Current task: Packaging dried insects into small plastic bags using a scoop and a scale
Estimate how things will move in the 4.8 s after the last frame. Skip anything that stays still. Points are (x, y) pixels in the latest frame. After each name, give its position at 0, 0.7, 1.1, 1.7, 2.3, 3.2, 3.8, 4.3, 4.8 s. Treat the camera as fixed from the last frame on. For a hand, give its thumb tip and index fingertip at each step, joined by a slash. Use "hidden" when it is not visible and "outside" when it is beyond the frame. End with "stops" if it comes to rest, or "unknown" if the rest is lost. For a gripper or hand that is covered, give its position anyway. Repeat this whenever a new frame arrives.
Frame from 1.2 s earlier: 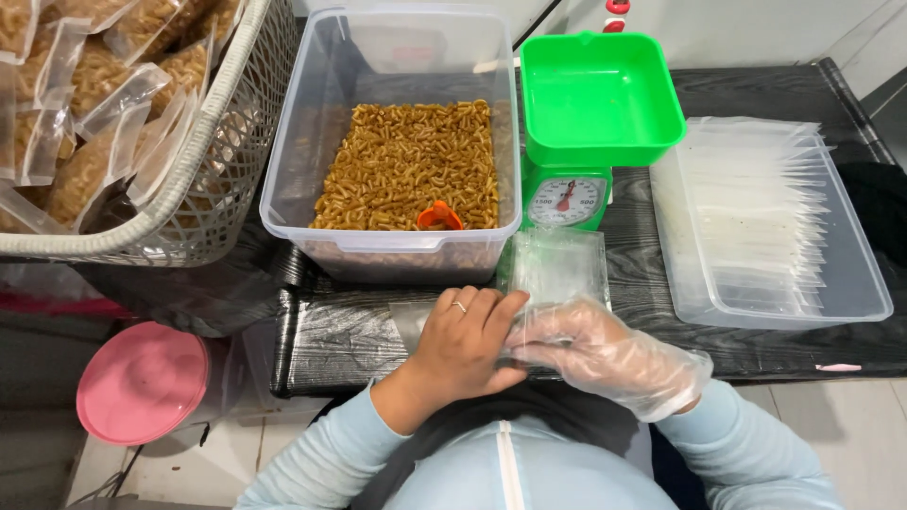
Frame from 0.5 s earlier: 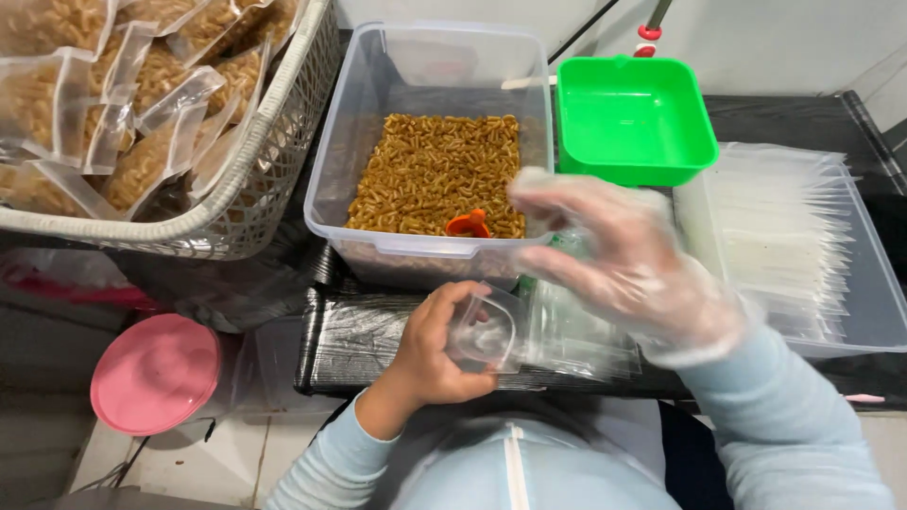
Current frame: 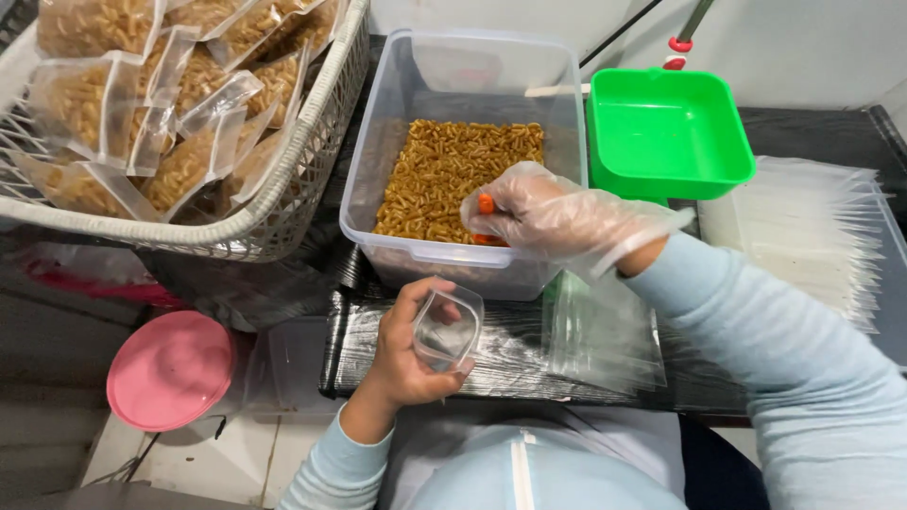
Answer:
orange plastic scoop: (486, 224) (423, 182) (452, 209) (506, 187) (583, 22) (518, 50) (460, 171) (470, 190) (503, 191)
small clear plastic bag: (446, 329) (390, 317) (394, 314) (390, 284) (445, 124) (456, 149) (413, 114) stops
left hand: (473, 372)/(447, 289) (425, 349)/(392, 276) (428, 342)/(396, 273) (429, 318)/(401, 221) (478, 91)/(449, 38) (500, 112)/(462, 62) (417, 47)/(393, 27) (402, 45)/(387, 33) (407, 51)/(388, 34)
right hand: (464, 224)/(487, 232) (418, 183)/(416, 192) (456, 201)/(447, 210) (512, 116)/(508, 137) outside (579, 75)/(561, 75) (450, 174)/(440, 183) (471, 182)/(470, 195) (504, 126)/(496, 141)

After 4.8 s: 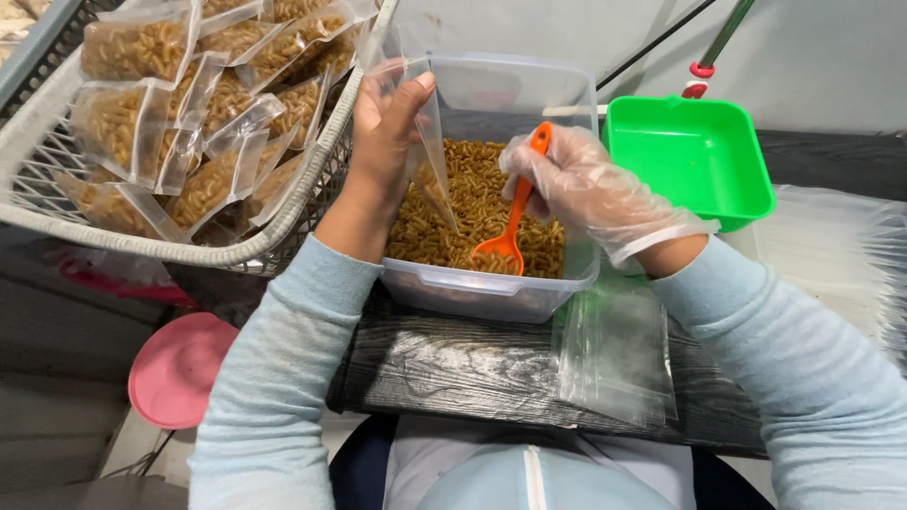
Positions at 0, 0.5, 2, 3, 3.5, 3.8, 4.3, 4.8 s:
orange plastic scoop: (514, 220) (573, 139) (479, 186) (536, 166) (521, 111) (503, 48) (551, 101) (477, 175)
small clear plastic bag: (424, 146) (444, 156) (467, 95) (457, 125) (471, 147) (469, 145) (459, 123) (457, 118)
left hand: (423, 84)/(406, 64) (475, 119)/(447, 79) (501, 51)/(461, 13) (497, 99)/(459, 53) (513, 136)/(495, 84) (510, 128)/(493, 75) (491, 98)/(471, 51) (488, 91)/(461, 43)
right hand: (517, 157)/(508, 171) (621, 28)/(623, 39) (459, 163)/(451, 163) (549, 69)/(548, 91) unknown

